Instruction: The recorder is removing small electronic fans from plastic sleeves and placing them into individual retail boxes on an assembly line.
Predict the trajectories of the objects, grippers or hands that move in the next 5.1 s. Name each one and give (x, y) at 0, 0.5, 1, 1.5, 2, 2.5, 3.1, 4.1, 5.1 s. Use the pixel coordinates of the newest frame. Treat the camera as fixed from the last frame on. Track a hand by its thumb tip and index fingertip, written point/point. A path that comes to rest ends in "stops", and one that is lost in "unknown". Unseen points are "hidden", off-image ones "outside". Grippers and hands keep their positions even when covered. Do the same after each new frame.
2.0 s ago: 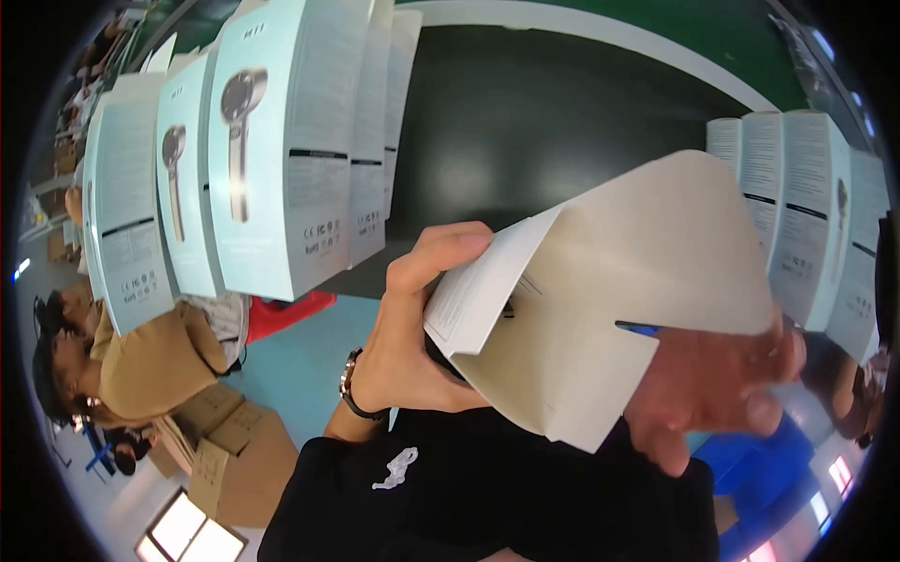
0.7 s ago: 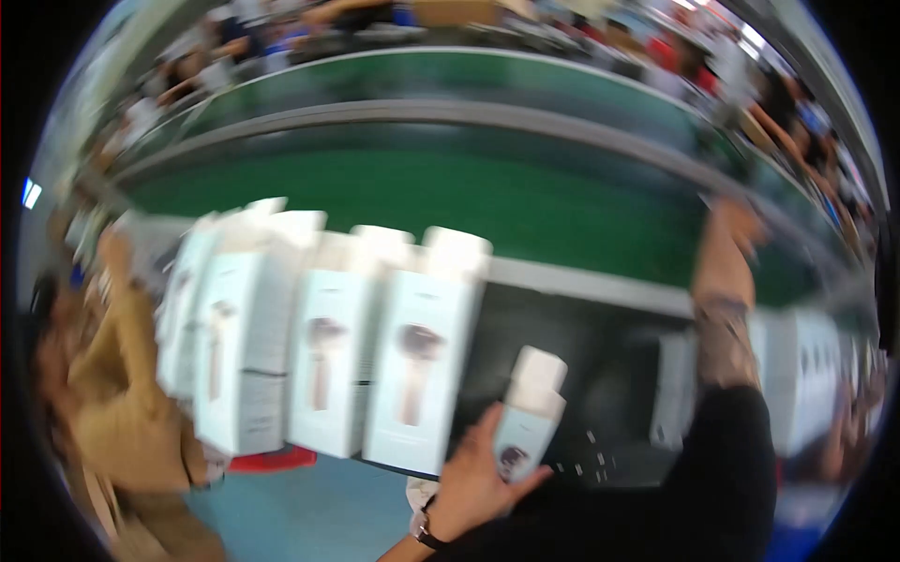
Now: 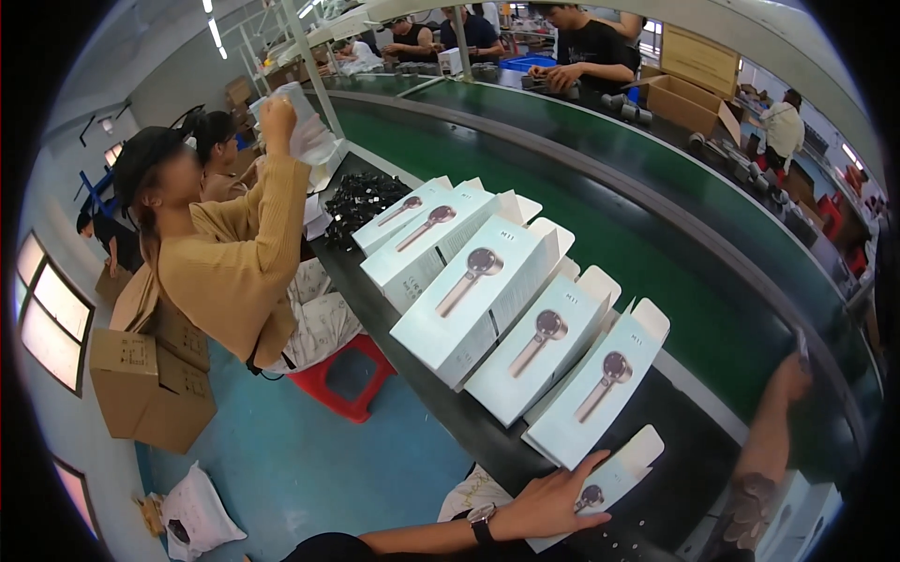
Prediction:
light blue M11 retail box: (598, 489) (580, 502) (536, 518) (592, 532) (605, 541) (578, 551) (598, 556) (596, 552) (610, 553)
grey fan in plastic sleeve: hidden (724, 369) (688, 519) (634, 544) (613, 540) (628, 535) hidden hidden hidden
left hand: (604, 514)/(602, 450) (549, 551)/(568, 462) (500, 546)/(529, 478) outside/(607, 512) outside/(622, 507) (563, 558)/(606, 507) outside/(621, 505) outside/(621, 520) (604, 560)/(636, 522)
right hand: (798, 346)/(803, 377) (745, 390)/(762, 381) (694, 558)/(730, 535) outside/(666, 513) (615, 551)/(624, 532) (589, 545)/(611, 525) (630, 542)/(636, 533) (633, 548)/(628, 535) outside/(645, 547)

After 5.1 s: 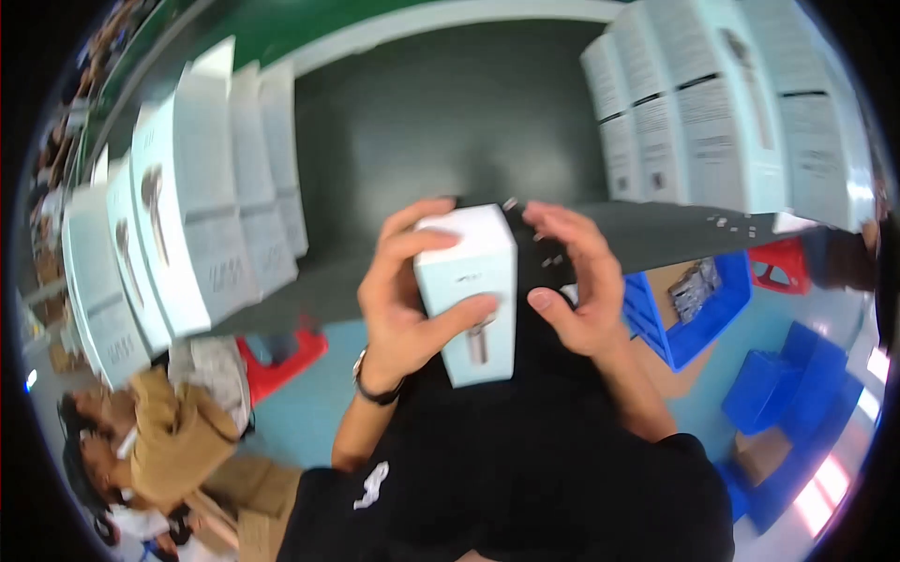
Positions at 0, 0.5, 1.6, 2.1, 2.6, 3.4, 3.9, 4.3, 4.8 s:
light blue M11 retail box: (471, 292) (776, 90) hidden hidden hidden hidden hidden hidden hidden
bunch of grey fans in plastic sleeves: (689, 295) (689, 295) (689, 295) (689, 295) (667, 270) (656, 264) (652, 268) (649, 268) (710, 305)
left hand: (486, 301)/(446, 231) outside (709, 479)/(728, 461) (673, 292)/(672, 280) (674, 281)/(666, 265) (660, 261)/(650, 234) (645, 268)/(639, 257) (651, 277)/(651, 265) (704, 325)/(705, 298)
right hand: (524, 287)/(531, 232) (528, 241)/(535, 233) (543, 269)/(551, 269) (695, 316)/(697, 323) (663, 274)/(665, 285) (665, 277)/(667, 284) (657, 273)/(659, 273) (648, 271)/(647, 265) (672, 331)/(692, 324)

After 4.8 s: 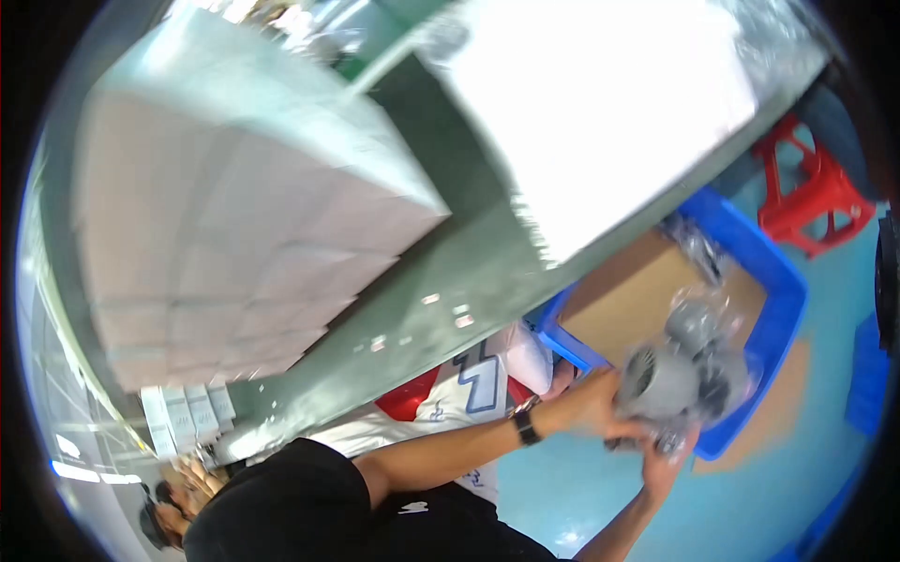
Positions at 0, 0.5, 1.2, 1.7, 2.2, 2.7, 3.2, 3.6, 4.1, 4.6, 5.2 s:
bunch of grey fans in plastic sleeves: (685, 377) (226, 440) (230, 378) (224, 368) (173, 397) stops
grey fan in plastic sleeve: hidden hidden hidden hidden (171, 379) (176, 361) (179, 354) (173, 391) (184, 417) (189, 417) (255, 352)
left hand: (642, 432)/(653, 381) (250, 523)/(240, 481) (224, 384)/(237, 373) (232, 376)/(225, 358) (198, 418)/(168, 385) (185, 410)/(183, 360) (185, 408)/(170, 365) (155, 391)/(160, 360) (187, 432)/(160, 361) (187, 407)/(152, 390) (236, 339)/(234, 314)
right hand: (633, 434)/(682, 405) (288, 521)/(249, 448) (246, 369)/(255, 332) (239, 326)/(225, 288) (144, 371)/(127, 339) (155, 361)/(155, 307) (197, 413)/(186, 365) (185, 416)/(162, 384) (165, 416)/(158, 386) (160, 358)/(165, 359) (186, 432)/(163, 419)

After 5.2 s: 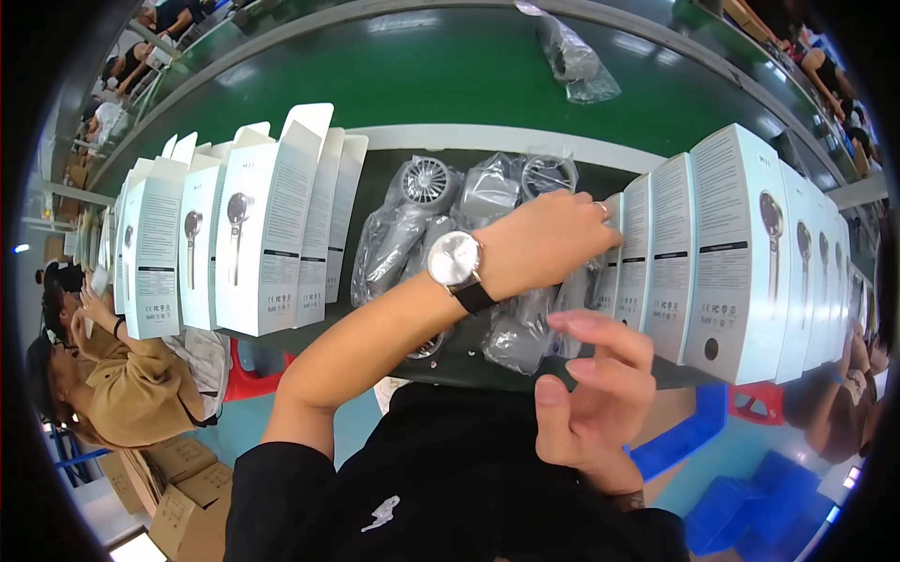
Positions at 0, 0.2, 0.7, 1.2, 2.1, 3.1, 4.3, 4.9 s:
grey fan in plastic sleeve: (572, 59) (572, 59) (552, 40) (327, 294) (677, 252) (430, 378) (429, 405) hidden
light blue M11 retail box: (260, 228) (260, 228) (260, 228) (260, 228) (292, 322) (397, 390) (473, 423) (463, 418)
left hand: (566, 247)/(611, 238) (599, 147)/(632, 111) (572, 69)/(542, 39) (527, 309)/(501, 204) (297, 356)/(186, 335) (411, 414)/(346, 400) (490, 447)/(443, 321) (475, 430)/(492, 367)
right hand: (536, 382)/(576, 368) (540, 381)/(569, 373) (515, 395)/(520, 391) (484, 260)/(534, 187) (782, 392)/(800, 286) (414, 420)/(421, 361) (487, 413)/(492, 399) (470, 413)/(515, 332)

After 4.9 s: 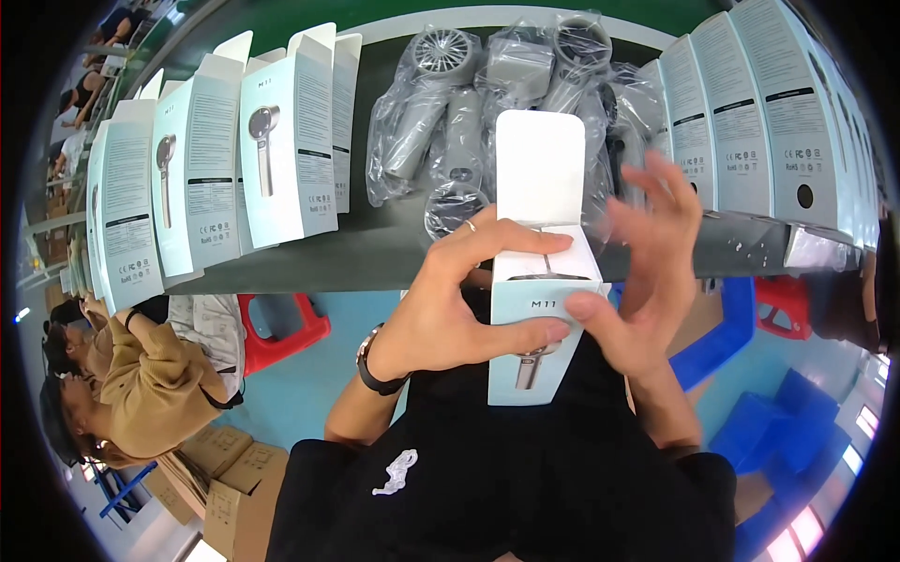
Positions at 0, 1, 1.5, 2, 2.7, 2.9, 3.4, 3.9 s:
light blue M11 retail box: (795, 112) (795, 112) (795, 112) (795, 112) (760, 116) (788, 62) (760, 80) (757, 76)
light blue M11 retail box: (541, 316) (560, 313) (618, 130) (619, 76) stops
stack of closed light blue boxes: (759, 126) (759, 126) (759, 126) (729, 150) (763, 166) (777, 118) (765, 117) (772, 122)
left hand: (553, 333)/(566, 244) (578, 343)/(551, 212) (620, 91)/(557, 12) (670, 54)/(633, 58) (684, 53)/(684, 76) (703, 15)/(688, 42) outside (648, 6)/(667, 3)
right hand: (552, 306)/(601, 187) (610, 302)/(583, 259) (693, 357)/(758, 333) (819, 219)/(806, 197) (795, 257)/(786, 230) (812, 222)/(805, 199) (812, 229)/(805, 207) (814, 230)/(808, 209)

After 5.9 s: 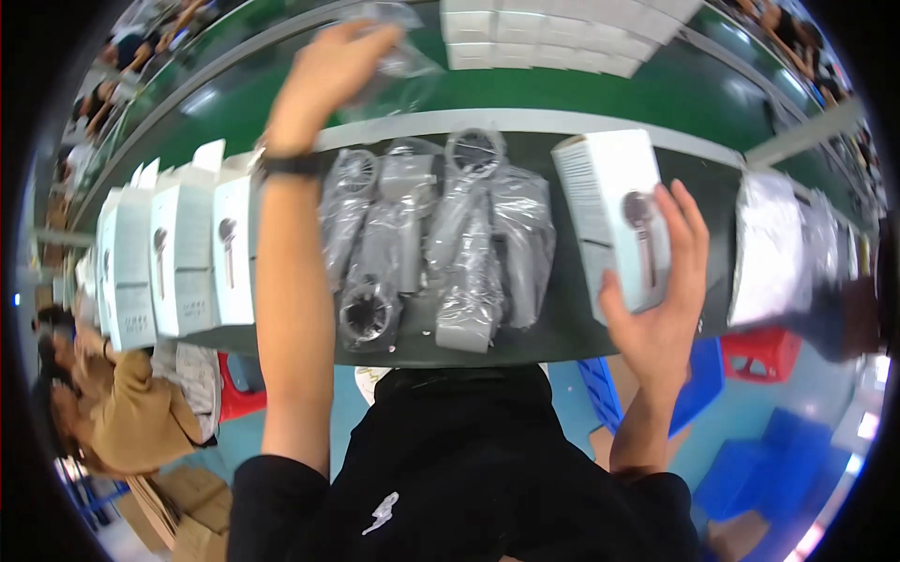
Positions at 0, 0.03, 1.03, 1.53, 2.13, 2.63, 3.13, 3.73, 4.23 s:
light blue M11 retail box: (619, 222) (635, 232) (570, 209) stops
grey fan in plastic sleeve: (382, 63) (369, 66) (439, 248) (466, 204) (482, 218) (439, 228) (428, 287) (400, 346) hidden
light blue M11 retail box: (236, 246) (236, 246) (236, 246) (242, 223) (324, 265) (358, 265) (398, 357) (392, 354) (408, 349)
left hand: (392, 38)/(383, 41) (369, 38)/(363, 40) (475, 349)/(456, 232) (266, 262)/(225, 218) (315, 298)/(258, 296) (347, 305)/(308, 289) (407, 413)/(360, 252) (415, 394)/(384, 282) (425, 335)/(419, 263)
right hand: (609, 276)/(639, 188) (639, 277)/(674, 197) (469, 310)/(426, 306) (530, 237)/(540, 183) (713, 274)/(740, 214) (394, 271)/(438, 197) (430, 299)/(420, 286) (413, 388)/(424, 338) (429, 302)/(412, 268)

